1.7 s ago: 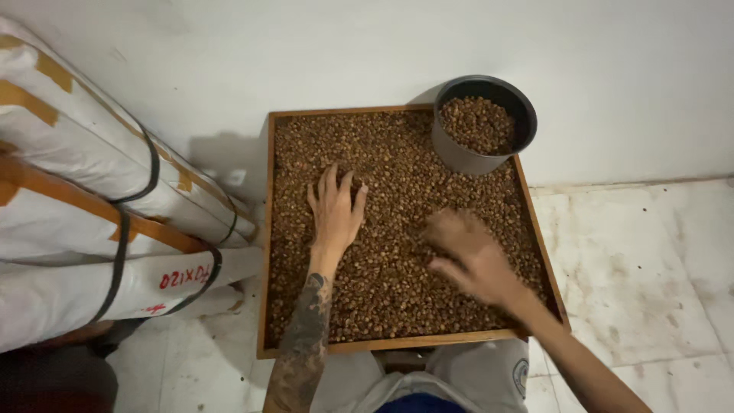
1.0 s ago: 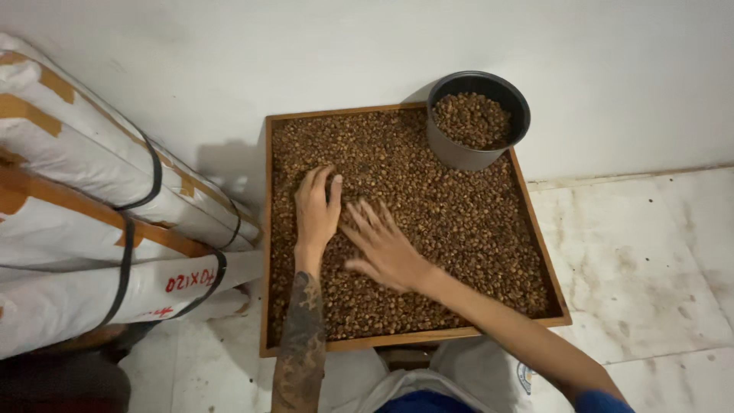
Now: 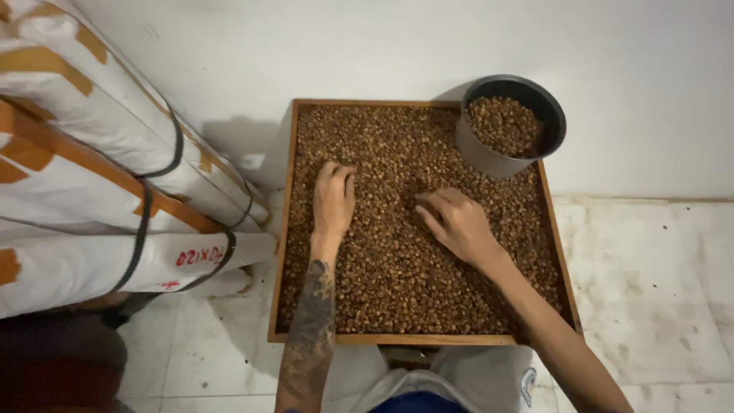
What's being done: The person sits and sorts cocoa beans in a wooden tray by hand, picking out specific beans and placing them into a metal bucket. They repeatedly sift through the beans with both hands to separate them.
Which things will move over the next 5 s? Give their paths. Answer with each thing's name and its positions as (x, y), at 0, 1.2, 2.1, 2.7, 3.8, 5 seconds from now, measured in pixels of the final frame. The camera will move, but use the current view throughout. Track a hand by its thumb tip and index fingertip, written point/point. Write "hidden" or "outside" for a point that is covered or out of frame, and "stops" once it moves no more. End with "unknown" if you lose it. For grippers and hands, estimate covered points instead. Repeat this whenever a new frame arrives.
left hand: (351, 176)/(354, 172) (371, 177)/(365, 176) (373, 180)/(363, 169) (342, 167)/(354, 176) (355, 169)/(368, 181) (380, 181)/(378, 180)
right hand: (419, 210)/(419, 201) (398, 214)/(400, 210) (403, 206)/(410, 195) (430, 169)/(419, 189) (426, 179)/(427, 179) (413, 181)/(409, 175)

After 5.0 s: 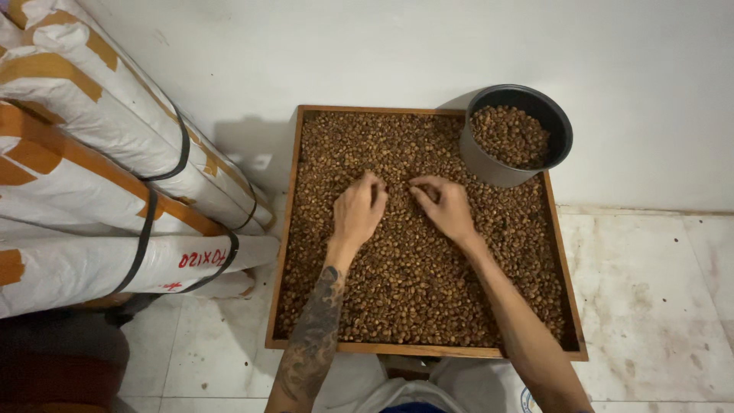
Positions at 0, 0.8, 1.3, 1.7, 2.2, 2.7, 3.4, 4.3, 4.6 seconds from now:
left hand: (382, 188)/(380, 187) (370, 182)/(378, 192) (392, 199)/(387, 190) (381, 180)/(379, 195) (394, 193)/(385, 209) (374, 185)/(382, 196) (393, 197)/(393, 191) (430, 204)/(412, 212) (429, 209)/(423, 197)
right hand: (415, 189)/(411, 183) (397, 200)/(395, 192) (436, 177)/(425, 185) (407, 204)/(410, 199) (413, 201)/(414, 196) (421, 181)/(420, 190) (460, 170)/(450, 179) (424, 179)/(402, 204) (408, 202)/(415, 209)

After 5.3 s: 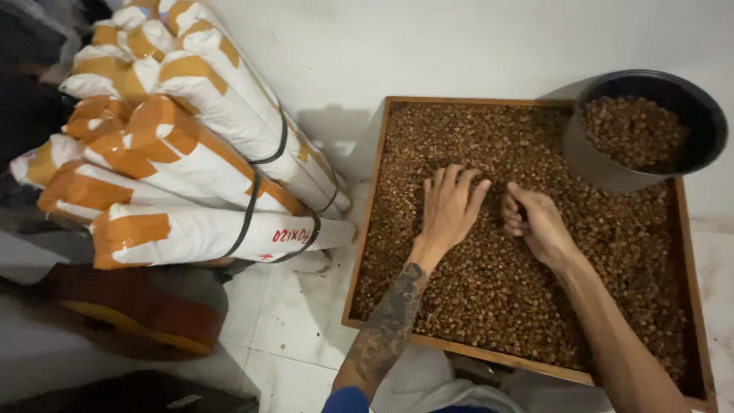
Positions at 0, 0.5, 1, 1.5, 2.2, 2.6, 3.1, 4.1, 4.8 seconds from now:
loose brown cocoa beans: (525, 229) (481, 223) (482, 226) (500, 224) (512, 232) (517, 237) (507, 233) stops
left hand: (487, 185)/(477, 176) (484, 184)/(472, 180) (477, 182)/(464, 178) (513, 205)/(477, 168) (544, 299)/(552, 253) (461, 223)/(456, 196) (452, 227)/(451, 208) (427, 213)/(421, 201) (455, 238)/(454, 239)
right hand: (508, 181)/(513, 211) (511, 182)/(509, 207) (633, 131)/(610, 153) (641, 223)/(634, 202) (561, 299)/(599, 253) (448, 292)/(462, 235) (534, 256)/(538, 220) (497, 232)/(501, 197) (467, 262)/(469, 250)

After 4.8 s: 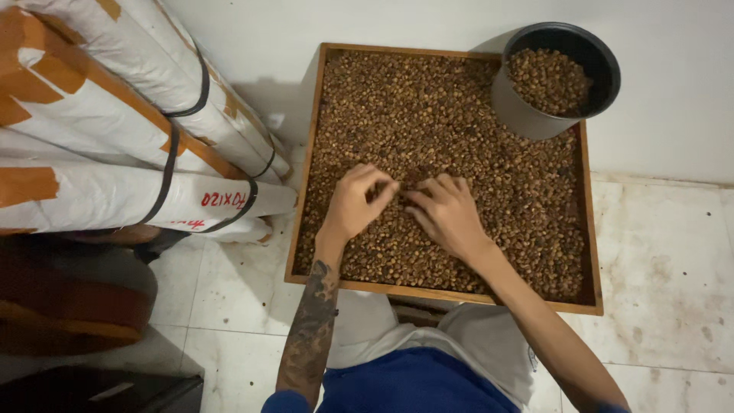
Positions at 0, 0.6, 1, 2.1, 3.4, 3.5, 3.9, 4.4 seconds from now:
left hand: (395, 185)/(395, 186) (366, 166)/(364, 170) (370, 174)/(366, 173) (363, 164)/(355, 167) (393, 121)/(390, 117) (391, 124)/(386, 114) (361, 112)/(376, 126) (382, 125)/(374, 121)
right hand: (408, 209)/(410, 198) (433, 179)/(423, 179) (377, 190)/(381, 194) (405, 171)/(405, 166) (460, 137)/(445, 146) (456, 135)/(444, 144) (417, 126)/(417, 124) (465, 115)/(456, 125)

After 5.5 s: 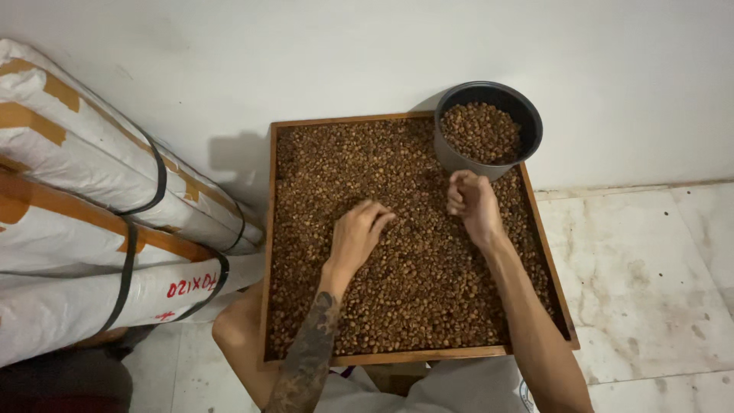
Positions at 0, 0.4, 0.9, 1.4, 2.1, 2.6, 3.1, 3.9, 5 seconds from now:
loose brown cocoa beans: (407, 235) (409, 234) (404, 235) (401, 234) (394, 234) (386, 233) (391, 237) (391, 232) (400, 234)
left hand: (392, 215)/(390, 215) (380, 206)/(380, 202) (397, 180)/(394, 183) (365, 167)/(372, 194) (385, 176)/(392, 171) (371, 171)/(378, 164) (358, 168)/(371, 164) (385, 184)/(385, 181) (388, 188)/(401, 189)
right hand: (463, 181)/(451, 180) (433, 187)/(434, 187) (434, 181)/(434, 193) (406, 171)/(410, 175) (485, 108)/(471, 152) (486, 201)/(477, 196) (368, 237)/(384, 194) (435, 249)/(435, 213) (452, 184)/(445, 184)

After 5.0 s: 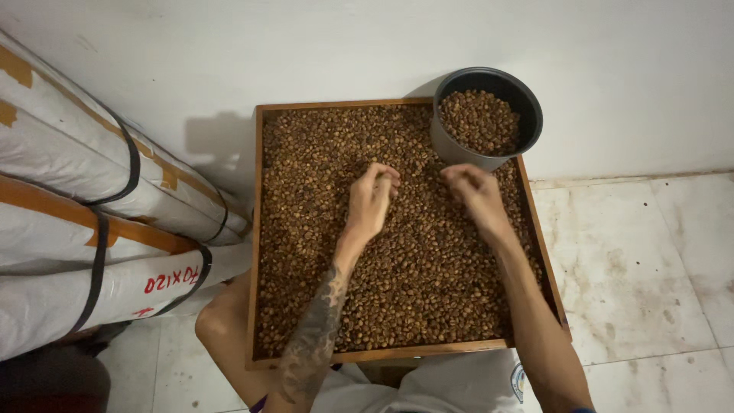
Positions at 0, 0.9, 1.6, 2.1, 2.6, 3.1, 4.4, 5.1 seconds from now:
left hand: (384, 178)/(397, 179) (389, 178)/(400, 185) (387, 180)/(388, 175) (402, 176)/(402, 169) (366, 170)/(380, 179) (375, 172)/(377, 163) (386, 202)/(385, 201) (387, 181)/(389, 191)
right hand: (451, 175)/(442, 175) (427, 188)/(430, 180) (421, 167)/(422, 164) (424, 174)/(423, 171) (431, 171)/(419, 168) (410, 164)/(410, 167) (400, 214)/(404, 206) (409, 198)/(411, 192)

